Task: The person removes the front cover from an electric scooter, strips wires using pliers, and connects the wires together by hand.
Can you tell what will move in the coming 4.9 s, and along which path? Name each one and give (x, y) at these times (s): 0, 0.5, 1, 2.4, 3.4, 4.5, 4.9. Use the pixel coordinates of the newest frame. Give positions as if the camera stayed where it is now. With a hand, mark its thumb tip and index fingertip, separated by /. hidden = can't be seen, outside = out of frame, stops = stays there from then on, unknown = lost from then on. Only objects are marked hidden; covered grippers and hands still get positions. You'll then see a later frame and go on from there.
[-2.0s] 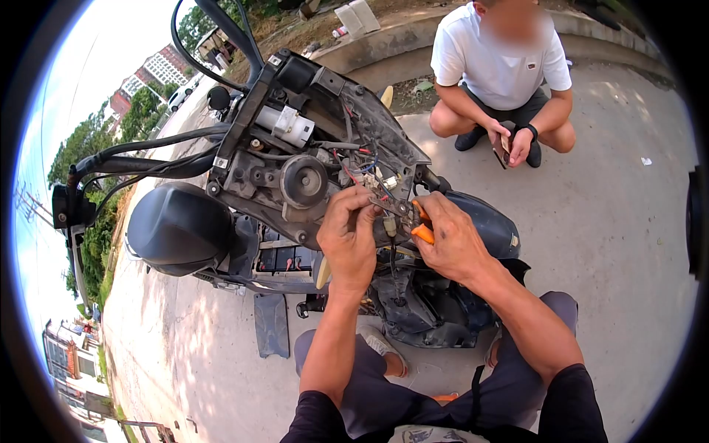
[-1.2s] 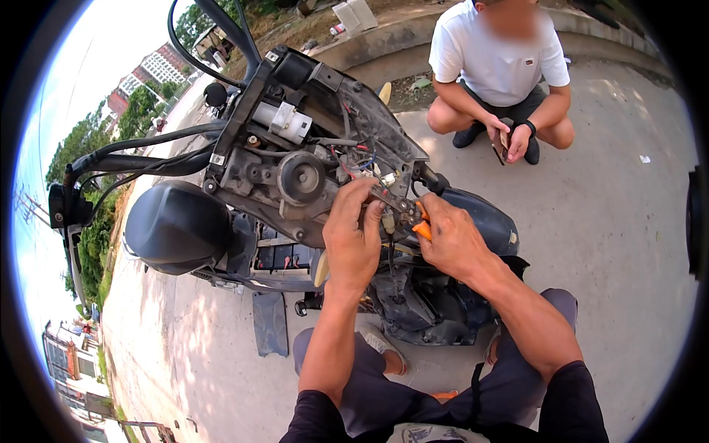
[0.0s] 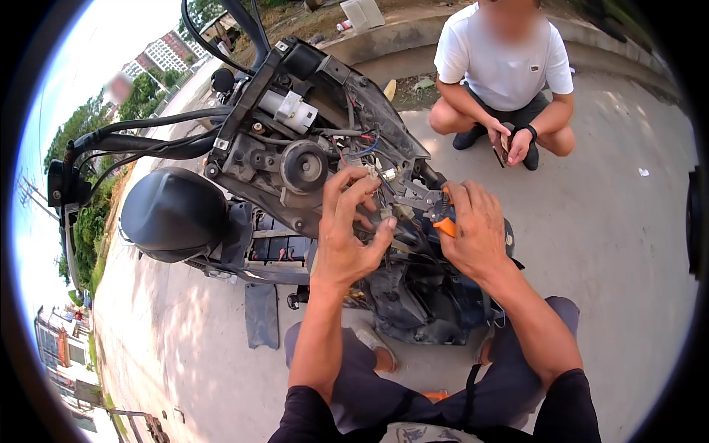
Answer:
orange-handled wire stripping pliers: (438, 207) (430, 205) (414, 206) (414, 210) (411, 187) (436, 170) (453, 154)
red and blue wires: (363, 172) (361, 172) (366, 177) (366, 180) (362, 193) (365, 166) (352, 168)
left hand: (388, 219)/(378, 181) (365, 202)/(364, 178) (364, 189)/(362, 181) (391, 201)/(363, 184) (372, 207)/(361, 192) (374, 182)/(358, 162) (397, 203)/(398, 195)
right hand: (443, 223)/(448, 189) (433, 224)/(440, 191) (412, 221)/(422, 191) (415, 215)/(430, 205) (384, 200)/(388, 181) (426, 176)/(412, 176) (446, 156)/(433, 164)

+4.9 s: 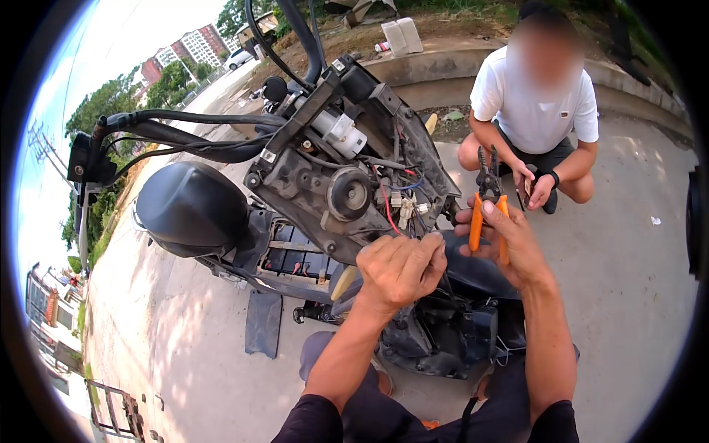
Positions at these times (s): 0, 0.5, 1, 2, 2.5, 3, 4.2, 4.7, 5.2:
orange-handled wire stripping pliers: (489, 199) (460, 210) (451, 215) (439, 214) (439, 217) (470, 192) (452, 187) (453, 208) (435, 219)
red and blue wires: (395, 202) (418, 191) (412, 198) (413, 204) (412, 204) (415, 201) (407, 199) (402, 214) (404, 214)
left hand: (434, 240)/(437, 234) (418, 200)/(412, 182) (408, 211)/(410, 201) (408, 212)/(409, 204) (408, 211)/(408, 203) (411, 208)/(410, 198) (397, 216)/(400, 195) (394, 203)/(393, 193) (392, 206)/(394, 199)
right hand: (484, 201)/(467, 206) (460, 224)/(459, 236) (443, 231)/(449, 234) (433, 237)/(444, 211) (440, 233)/(451, 214) (444, 208)/(447, 198) (419, 206)/(423, 196) (458, 225)/(461, 188) (449, 237)/(449, 203)

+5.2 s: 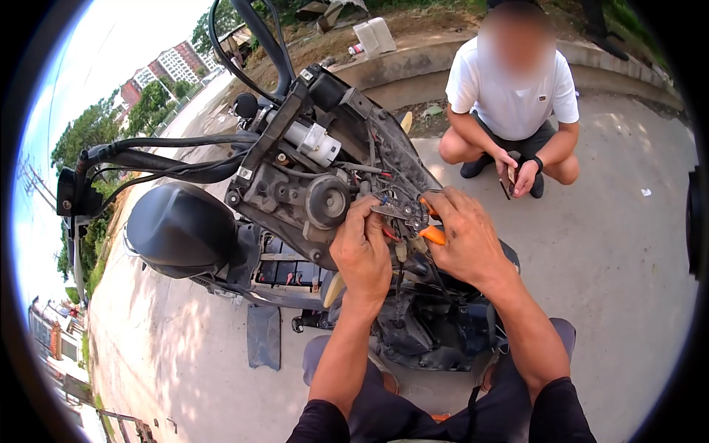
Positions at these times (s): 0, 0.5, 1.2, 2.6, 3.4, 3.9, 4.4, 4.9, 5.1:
orange-handled wire stripping pliers: (417, 217) (421, 219) (424, 216) (440, 215) (423, 224) stops
left hand: (372, 209)/(374, 202) (376, 210)/(375, 201) (402, 211)/(381, 212) (377, 211)/(379, 204) (376, 215)/(376, 206) (383, 216)/(377, 215) (385, 215)/(377, 217) (402, 220)/(380, 216) (402, 220)/(377, 216)
right hand: (432, 233)/(428, 200) (432, 236)/(434, 211) (430, 232)/(437, 211) (446, 232)/(447, 203) (434, 238)/(432, 209) (436, 239)/(435, 212) stops

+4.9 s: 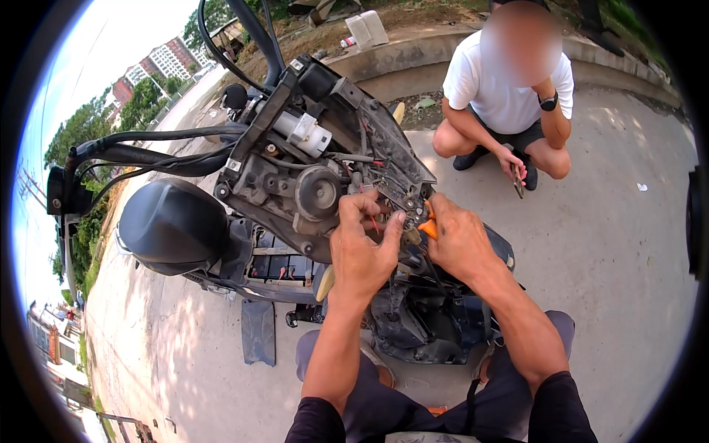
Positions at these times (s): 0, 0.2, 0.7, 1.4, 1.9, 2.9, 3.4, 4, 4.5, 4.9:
orange-handled wire stripping pliers: (418, 212) (416, 212) (511, 162) (429, 390) (446, 405) stops
red and blue wires: (374, 216) (370, 215) (371, 213) (373, 235) (372, 215) (374, 204) stops
left hand: (395, 211)/(372, 207) (395, 210)/(369, 207) (414, 226)/(374, 202) (364, 228)/(369, 215) (362, 219)/(362, 209) (366, 216)/(361, 208) stops
right hand: (432, 229)/(433, 210) (432, 225)/(433, 206) (482, 183)/(492, 174) (432, 401)/(438, 381) (419, 290)/(418, 286) (388, 207)/(381, 198) (390, 202)/(380, 194) (384, 201)/(378, 197) stops

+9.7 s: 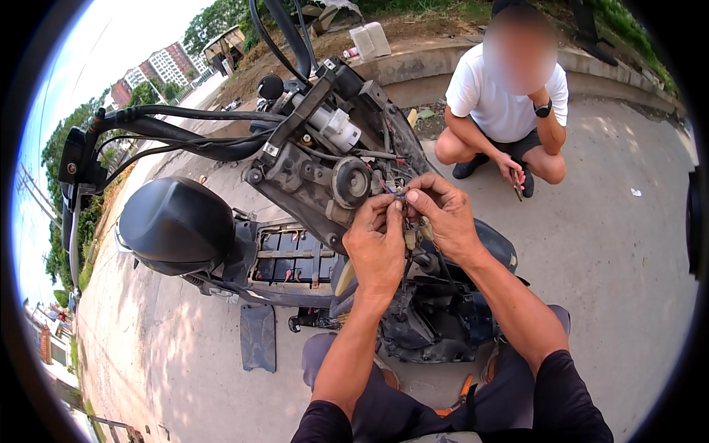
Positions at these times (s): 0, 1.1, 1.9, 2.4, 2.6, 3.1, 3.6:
left hand: (396, 204)/(393, 199) (396, 204)/(394, 199) (395, 200)/(391, 197) (401, 207)/(390, 196) (403, 234)/(381, 213) (484, 339)/(467, 324) (468, 322)/(466, 319)
right hand: (409, 192)/(405, 194) (409, 193)/(405, 194) (408, 192)/(402, 189) (429, 191)/(423, 173) (494, 207)/(489, 190) (545, 290)/(538, 283) (560, 293)/(540, 292)

